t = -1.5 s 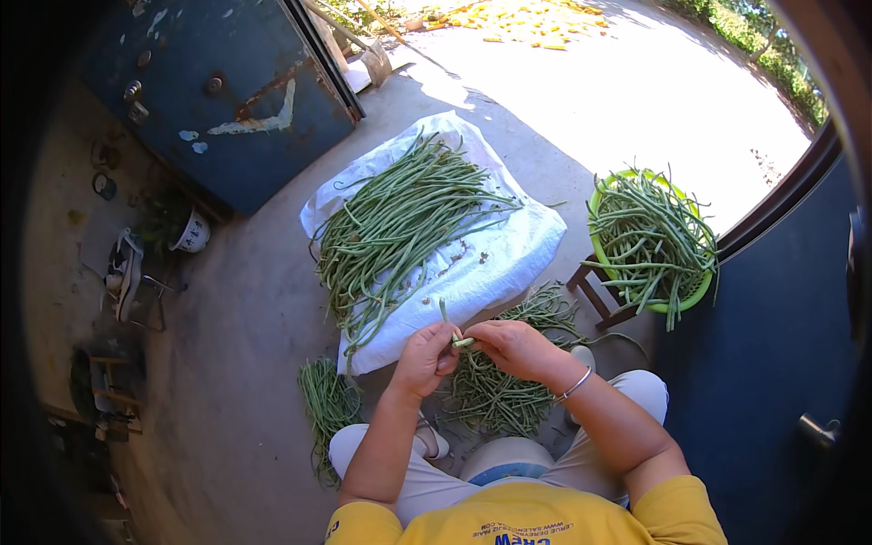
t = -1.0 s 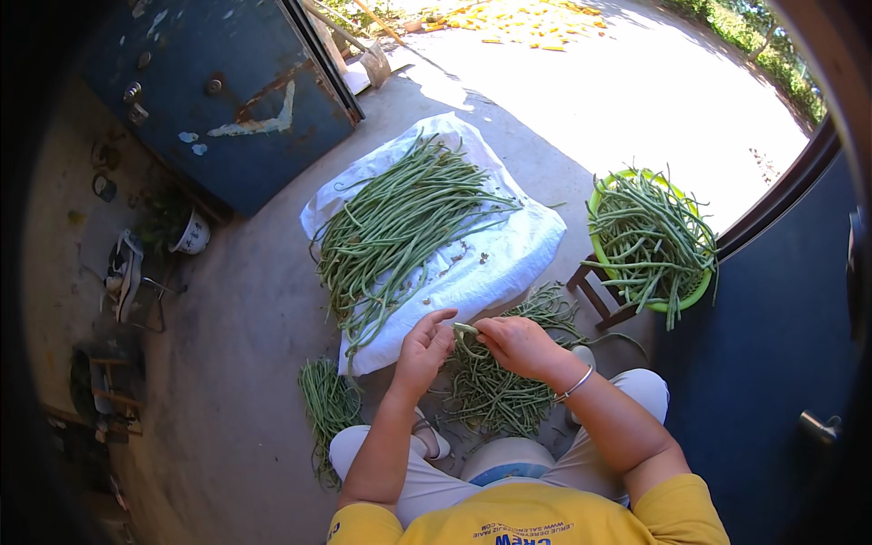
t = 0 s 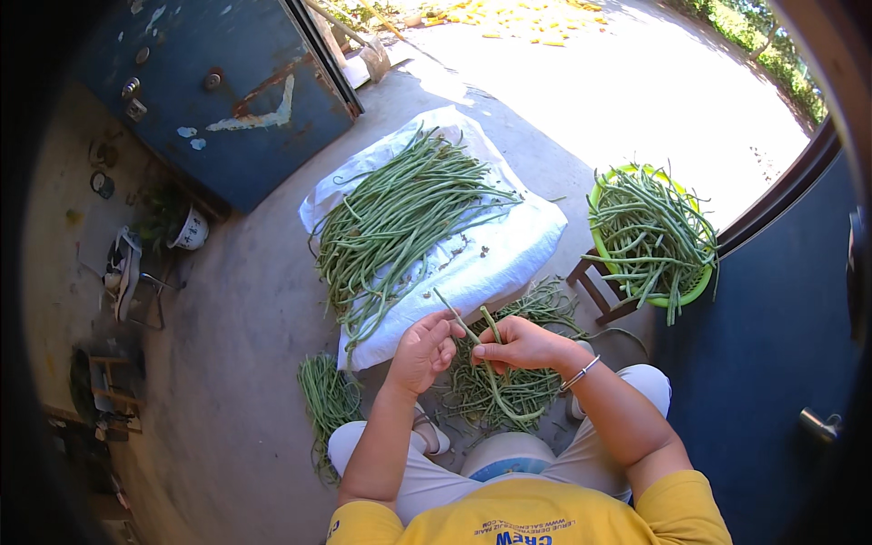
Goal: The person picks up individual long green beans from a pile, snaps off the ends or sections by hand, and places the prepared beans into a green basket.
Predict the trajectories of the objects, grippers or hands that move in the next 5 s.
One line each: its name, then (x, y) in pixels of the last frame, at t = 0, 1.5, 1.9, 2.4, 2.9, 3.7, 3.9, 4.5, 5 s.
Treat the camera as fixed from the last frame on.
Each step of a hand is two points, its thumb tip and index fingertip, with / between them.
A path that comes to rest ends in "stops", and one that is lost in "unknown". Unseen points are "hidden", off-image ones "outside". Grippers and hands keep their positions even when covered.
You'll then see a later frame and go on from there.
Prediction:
long green bean: (490, 365) (495, 309) (508, 292) (509, 294) (535, 278) (525, 279) (521, 294) (501, 334) (511, 343)
long green bean: hidden hidden hidden hidden hidden (436, 272) (467, 307) (439, 353) (440, 327)
left hand: (443, 320)/(457, 313) (463, 331)/(487, 351) (450, 326)/(456, 344) (460, 330)/(461, 331) (460, 334)/(469, 347) (428, 299)/(424, 300) (464, 348)/(460, 345) (428, 291)/(457, 294) (406, 296)/(417, 286)
right hand: (475, 352)/(480, 366) (497, 294)/(504, 300) (502, 298)/(519, 299) (501, 301)/(521, 299) (529, 267)/(534, 280) (518, 278)/(508, 277) (498, 298)/(491, 303) (487, 373)/(483, 377) (497, 372)/(500, 369)

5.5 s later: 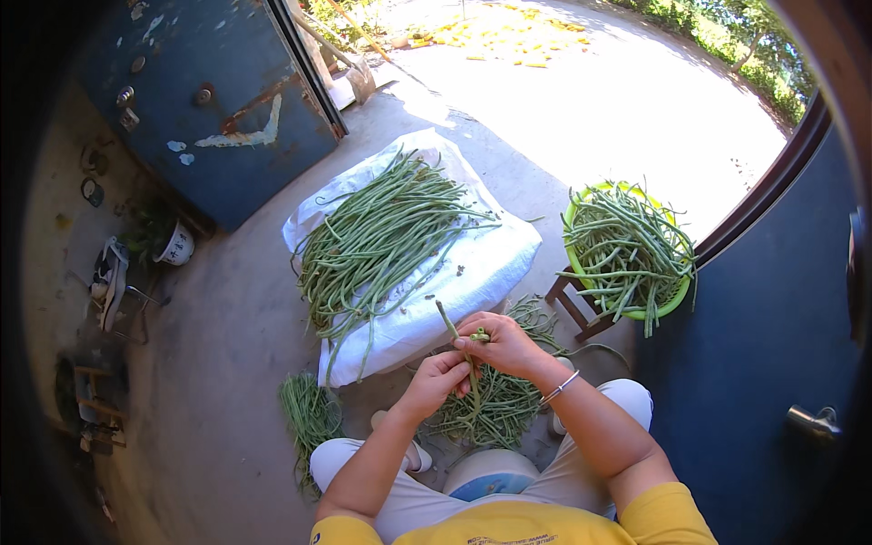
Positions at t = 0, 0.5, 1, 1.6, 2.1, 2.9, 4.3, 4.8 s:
long green bean: (481, 337) (476, 370) (512, 334) (510, 326) (535, 302) (561, 285) (629, 236) (487, 347)
long green bean: (466, 354) (452, 359) (477, 354) (476, 346) (464, 357) (482, 337) (491, 318) (458, 348)
left hand: (469, 363)/(479, 366) (440, 348)/(436, 356) (433, 364)/(436, 351) (466, 362)/(477, 380) (453, 364)/(465, 381) (466, 391)/(478, 386) (366, 357)/(374, 345) (432, 354)/(446, 351)
right hand: (461, 341)/(459, 338) (468, 365)/(469, 356) (481, 338)/(477, 336) (477, 340)/(471, 344) (504, 300)/(498, 307) (536, 276)/(518, 274) (624, 235)/(616, 230) (461, 363)/(463, 368)

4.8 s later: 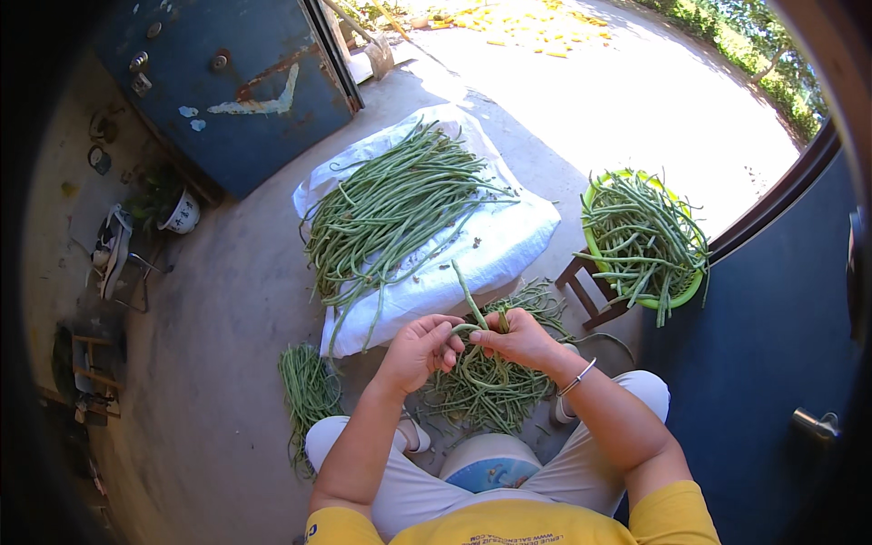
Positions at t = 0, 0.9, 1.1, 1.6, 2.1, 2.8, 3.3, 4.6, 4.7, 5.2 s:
long green bean: (503, 322) (513, 324) (508, 321) (541, 290) (559, 277) (532, 281) (535, 284) (544, 283) (545, 284) (670, 226)
long green bean: (473, 320) (485, 378) (484, 395) (476, 410) (469, 365) (444, 370) (425, 349) (434, 344) (437, 349) (569, 212)
left hand: (445, 325)/(460, 323) (438, 339)/(446, 355) (409, 323)/(421, 338) (448, 348)/(458, 360) (437, 358)/(455, 371) (420, 352)/(440, 363) (386, 319)/(405, 330) (409, 314)/(420, 320) (412, 315)/(422, 324) (445, 285)/(451, 273)
right hand: (475, 337)/(476, 342) (485, 335)/(495, 355) (483, 328)/(492, 353) (516, 288)/(507, 314) (531, 272)/(521, 273) (501, 289)/(495, 303) (504, 295)/(499, 303) (517, 295)/(511, 299) (520, 294)/(512, 301) (659, 216)/(652, 218)

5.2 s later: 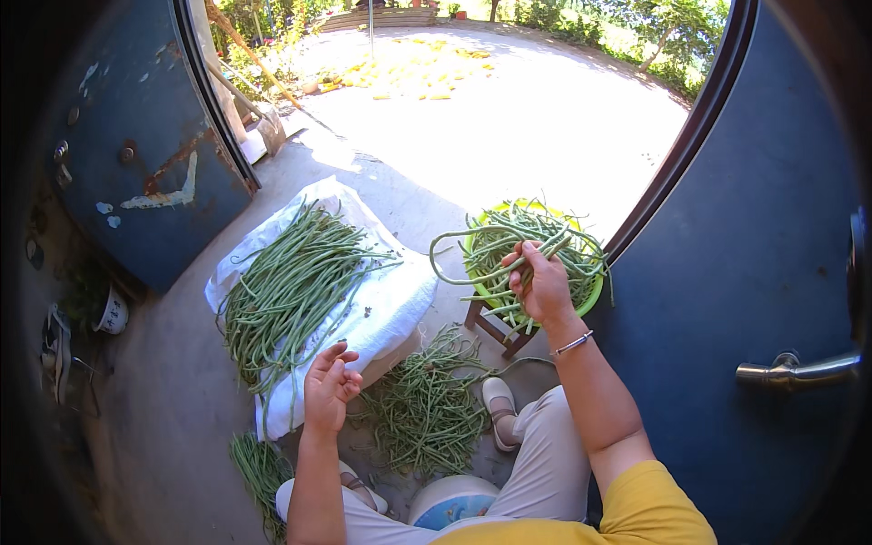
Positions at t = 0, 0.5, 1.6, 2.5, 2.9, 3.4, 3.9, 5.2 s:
thin green bean: hidden hidden hidden (356, 375) (351, 376) (343, 373) (345, 375) (378, 369)
left hand: (339, 361)/(343, 347) (362, 370)/(366, 362) (345, 373)/(347, 369) (340, 374)/(350, 373) (320, 403)/(321, 395) (322, 402)/(320, 389) (324, 400)/(322, 384) (362, 398)/(361, 400)
right hand: (530, 244)/(522, 249) (543, 225)/(569, 205) (494, 225)/(496, 215) (392, 359)/(387, 366) (409, 334)/(394, 331) (397, 333)/(382, 335) (400, 334)/(384, 335) (400, 337)/(390, 343)

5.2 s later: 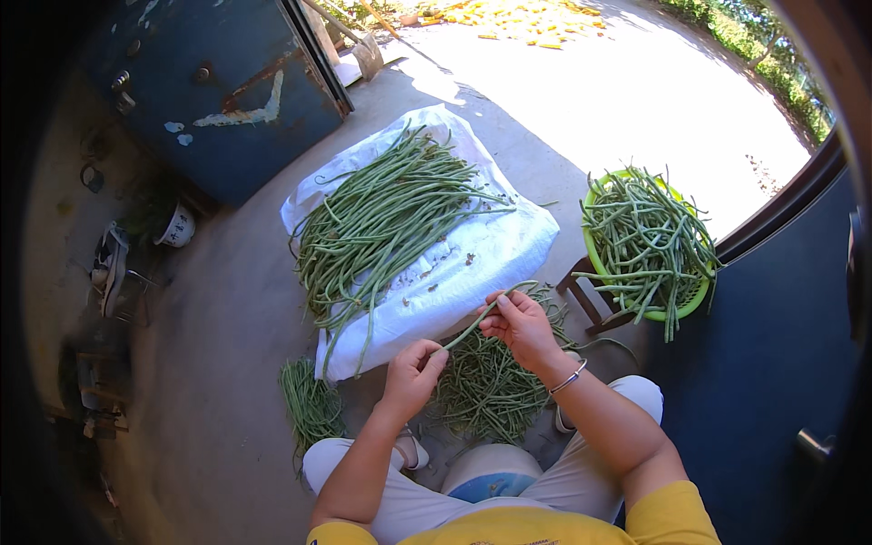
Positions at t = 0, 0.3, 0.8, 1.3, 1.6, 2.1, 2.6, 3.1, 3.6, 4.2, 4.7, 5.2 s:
thin green bean: (471, 327) (469, 322) (464, 342) (462, 370) (464, 382) (448, 372) (447, 368) (447, 367) (456, 371) (466, 344) (494, 310) (478, 313)
long curved green bean: hidden hidden hidden hidden hidden hidden (370, 309) (370, 309) (370, 309) (369, 312) (430, 350) (454, 378)
left hand: (447, 356)/(445, 357) (423, 343)/(439, 355) (390, 344)/(448, 364) (424, 335)/(430, 329) (434, 332)/(439, 336) (405, 320)/(409, 326) (406, 322)/(412, 325) (407, 323)/(413, 327) (407, 323)/(411, 326) (407, 321)/(412, 326) (429, 366)/(431, 361) (448, 450)/(447, 444)
right hand: (504, 295)/(491, 300) (499, 294)/(490, 303) (485, 314)/(477, 323) (460, 348)/(464, 359) (459, 365)/(463, 376) (458, 392)/(462, 392) (454, 384)/(462, 392) (455, 383)/(453, 391) (461, 361)/(458, 385) (467, 341)/(465, 359) (479, 317)/(473, 325) (474, 319)/(462, 329)

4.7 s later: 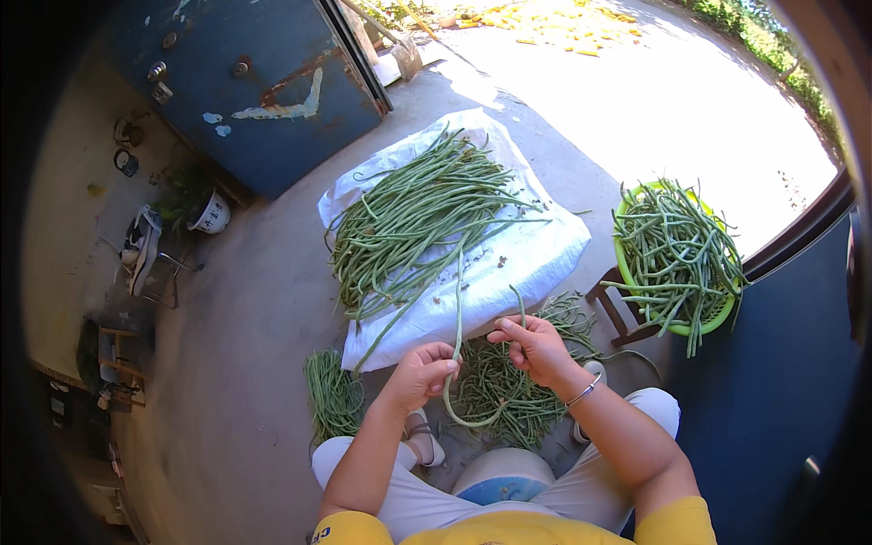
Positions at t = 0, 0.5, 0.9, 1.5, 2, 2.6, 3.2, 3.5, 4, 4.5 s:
thin green bean: (522, 313) (506, 316) (489, 338) (506, 372) (590, 286) (610, 301) (577, 315) (523, 358) (581, 312) (599, 312)
long curved green bean: (456, 347) (477, 377) (481, 375) (466, 357) (514, 356) (516, 366) (495, 424) (491, 420) (497, 377) (548, 306)
green bean piece: hidden hidden hidden hidden (415, 330) (445, 337) (464, 333) (477, 336) (445, 348) (462, 328)
left hand: (454, 364)/(457, 359) (464, 447)/(464, 441) (475, 401)/(480, 400) (449, 328)/(458, 332) (427, 336)/(432, 337) (460, 333)/(472, 344) (472, 367)/(475, 383) (478, 369)/(480, 385) (448, 333)/(456, 347) (453, 315)/(476, 315)
right hand: (507, 319)/(501, 327) (502, 321)/(489, 330) (478, 359)/(472, 372) (495, 397)/(492, 403) (569, 299)/(553, 303) (600, 308)/(573, 314) (573, 316)/(549, 346) (518, 377)/(524, 380) (564, 322)/(552, 332) (592, 330)/(582, 336)

